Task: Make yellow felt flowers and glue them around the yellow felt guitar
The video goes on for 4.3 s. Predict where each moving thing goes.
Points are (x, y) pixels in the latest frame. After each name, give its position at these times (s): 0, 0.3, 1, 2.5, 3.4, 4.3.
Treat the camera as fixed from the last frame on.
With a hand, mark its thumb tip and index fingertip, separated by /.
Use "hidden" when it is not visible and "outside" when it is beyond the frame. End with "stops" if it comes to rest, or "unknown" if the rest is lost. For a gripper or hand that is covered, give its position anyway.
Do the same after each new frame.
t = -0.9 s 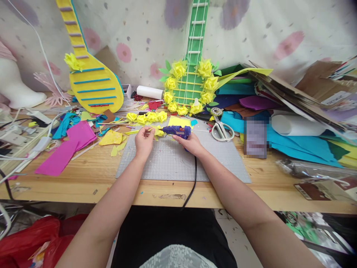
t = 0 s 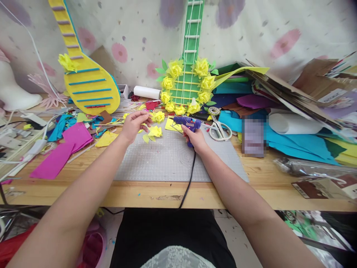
small yellow-green felt leaf: (150, 117) (153, 121) (157, 124) (156, 126) hidden hidden
left hand: (150, 114)/(150, 117) (158, 121)/(157, 118) (159, 127)/(159, 124) (156, 131)/(157, 120) unknown

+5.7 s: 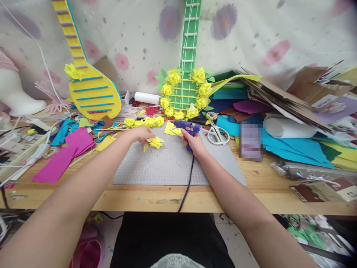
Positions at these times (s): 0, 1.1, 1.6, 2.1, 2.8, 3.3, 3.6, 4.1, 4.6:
blue hot glue gun: (188, 127) (188, 127) (177, 133) (174, 134) (173, 134) (173, 135) stops
small yellow-green felt leaf: (146, 147) (142, 129) (148, 132) (151, 135) stops
left hand: (159, 140)/(154, 139) (144, 131)/(140, 129) (147, 134)/(147, 134) (151, 136)/(150, 137) stops
right hand: (182, 128)/(184, 137) (181, 129)/(181, 137) (171, 137)/(175, 141) (167, 139)/(169, 139) (167, 139)/(168, 138) (166, 139)/(167, 139) (167, 139)/(169, 139) (166, 139)/(167, 138) (164, 138)/(165, 138)

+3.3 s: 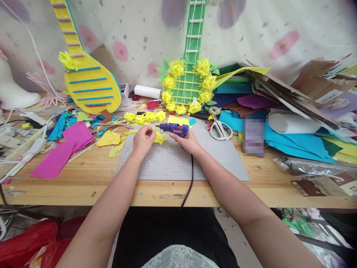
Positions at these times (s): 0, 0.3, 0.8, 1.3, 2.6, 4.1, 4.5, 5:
blue hot glue gun: (176, 130) (176, 129) (175, 129) (173, 129) (186, 122) (193, 120) stops
left hand: (154, 132)/(153, 134) (153, 131)/(153, 133) (153, 131)/(152, 133) (153, 131)/(153, 133) (152, 128)/(150, 128) (156, 129)/(154, 124) (156, 127)/(154, 125) (157, 128)/(150, 126)
right hand: (169, 134)/(170, 133) (170, 133)/(171, 134) (168, 134)/(169, 133) (167, 133)/(168, 133) (179, 124)/(181, 132) (187, 121)/(188, 130) stops

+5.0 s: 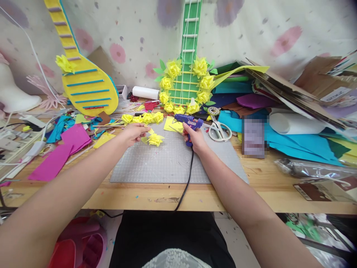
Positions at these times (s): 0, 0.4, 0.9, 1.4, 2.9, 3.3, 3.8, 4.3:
left hand: (153, 130)/(146, 128) (151, 131)/(146, 131) (152, 133)/(146, 135) (151, 130)/(147, 134) (155, 141)/(155, 136) (155, 138)/(155, 135) (154, 133)/(155, 130) (148, 145)/(160, 137)

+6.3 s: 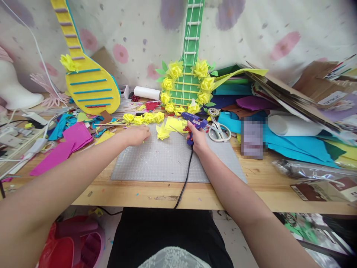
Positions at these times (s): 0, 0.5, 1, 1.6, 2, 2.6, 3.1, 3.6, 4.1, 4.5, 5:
blue hot glue gun: (195, 121) (194, 122) (192, 121) (179, 131) (178, 131) (181, 128) (189, 122) (179, 130) (180, 129) (183, 126) (189, 122)
small yellow-green felt leaf: (146, 138) (143, 131) (149, 131) (152, 128) (154, 127) (155, 128) (156, 127) (155, 128) (156, 129) (155, 127) (156, 130)
left hand: (141, 139)/(145, 143) (146, 134)/(145, 134) (153, 133)/(152, 132) (155, 126)/(151, 128) (156, 126)/(153, 128) (156, 127)/(154, 129) (155, 127)/(153, 129) (155, 128)/(153, 131) (156, 127)/(154, 130) (152, 126)/(152, 128) (156, 130)/(154, 123)
right hand: (188, 121)/(186, 128) (187, 121)/(186, 128) (185, 122)/(185, 129) (173, 136)/(176, 138) (173, 136)/(175, 138) (174, 133)/(178, 136) (183, 125)/(184, 133) (173, 134)/(177, 139) (173, 134)/(178, 138) (177, 130)/(181, 135) (183, 124)/(186, 133)

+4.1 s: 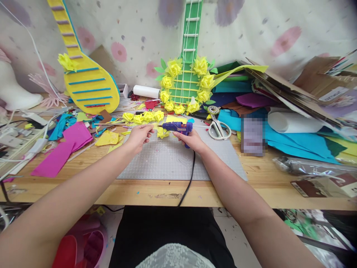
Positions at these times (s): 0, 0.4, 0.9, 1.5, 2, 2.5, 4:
blue hot glue gun: (180, 127) (183, 125) (189, 121) (189, 120) (190, 120) (190, 120) (193, 119)
left hand: (156, 125)/(153, 129) (152, 124)/(152, 126) (156, 128)/(154, 122) (158, 130)/(152, 125) (157, 130)/(151, 127) (160, 131)/(151, 126) (170, 138)/(158, 120)
right hand: (173, 133)/(177, 137) (177, 128)/(181, 134) (183, 123)/(186, 132) (184, 122)/(185, 131) (183, 122)/(186, 131) (183, 122)/(186, 131) (187, 119)/(188, 129)

